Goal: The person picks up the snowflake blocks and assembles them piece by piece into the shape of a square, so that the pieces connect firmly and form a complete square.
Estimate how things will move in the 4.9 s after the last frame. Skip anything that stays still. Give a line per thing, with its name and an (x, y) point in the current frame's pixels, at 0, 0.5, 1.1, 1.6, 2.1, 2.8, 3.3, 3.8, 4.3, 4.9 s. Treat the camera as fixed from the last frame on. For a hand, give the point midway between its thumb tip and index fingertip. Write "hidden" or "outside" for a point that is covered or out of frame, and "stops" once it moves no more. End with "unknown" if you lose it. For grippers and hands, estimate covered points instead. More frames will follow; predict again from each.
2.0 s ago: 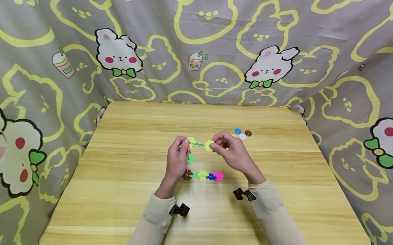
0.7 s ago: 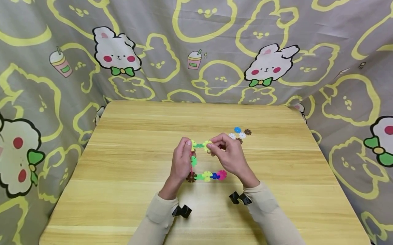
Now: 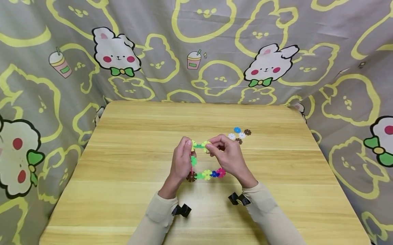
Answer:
yellow snowflake block: (206, 147) (206, 146) (200, 145) (199, 145) (199, 145) (199, 145) (198, 145) (200, 145) stops
brown snowflake block: (239, 141) (239, 141) hidden hidden (239, 141) (238, 143) (240, 143) (236, 142) (226, 137) (212, 144)
left hand: (193, 145) (201, 144) stops
right hand: (208, 145) (208, 143) (223, 136) (239, 135) (241, 142) (240, 146) (240, 145) (237, 143) (225, 137) (211, 146)

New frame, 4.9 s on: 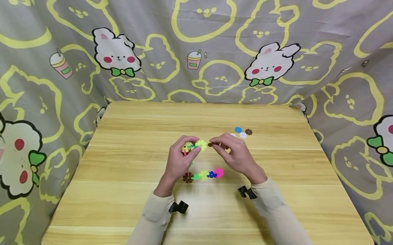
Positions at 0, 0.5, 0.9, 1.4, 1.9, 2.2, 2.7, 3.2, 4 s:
right hand: (212, 146) (211, 148) (211, 149) (213, 149) (211, 148) (213, 147) (231, 135) (238, 133) (234, 138)

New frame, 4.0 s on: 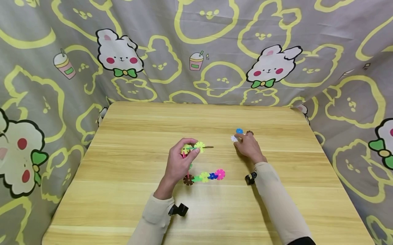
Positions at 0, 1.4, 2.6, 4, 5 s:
white snowflake block: (235, 138) (225, 141) (224, 146) (223, 146) (219, 146)
right hand: (236, 139) (225, 141) (221, 143) (222, 142) (217, 143)

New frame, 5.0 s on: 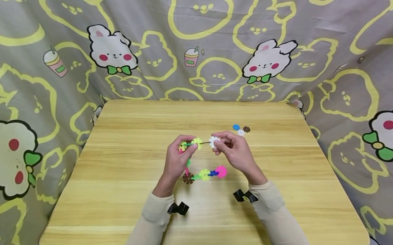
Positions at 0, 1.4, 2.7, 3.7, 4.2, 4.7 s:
right hand: (213, 140) (213, 140) (241, 130) (242, 135) (242, 136) (239, 139)

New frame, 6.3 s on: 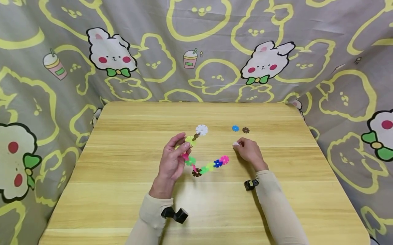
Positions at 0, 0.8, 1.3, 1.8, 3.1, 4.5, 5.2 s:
multicolored snowflake block chain: (192, 162) (192, 168) (196, 172) (194, 175) (201, 168) (201, 170) (203, 171)
yellow snowflake block: (190, 141) (189, 147) (187, 148) (188, 152) (183, 153) (189, 154) (192, 155)
brown snowflake block: (196, 136) (191, 140) (187, 140) (190, 145) (182, 146) hidden hidden
white snowflake block: (202, 130) (192, 132) (188, 133) (192, 137) (180, 138) (187, 138) (191, 139)
white snowflake block: (236, 144) (236, 144) (237, 144) (237, 144) (237, 140) (199, 139) (198, 141)
left hand: (187, 140) (185, 143) (186, 141) (190, 143) (178, 139) (186, 137) (191, 140)
right hand: (236, 146) (236, 146) (237, 146) (237, 146) (236, 141) (200, 141) (200, 142)

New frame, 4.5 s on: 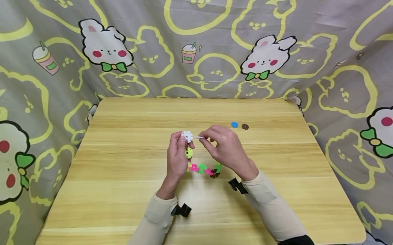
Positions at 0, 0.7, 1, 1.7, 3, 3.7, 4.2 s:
white snowflake block: (199, 137) (198, 140) (198, 140) (194, 137) stops
right hand: (200, 139) (200, 141) (200, 141) (217, 129) (245, 125) (248, 129) (247, 131)

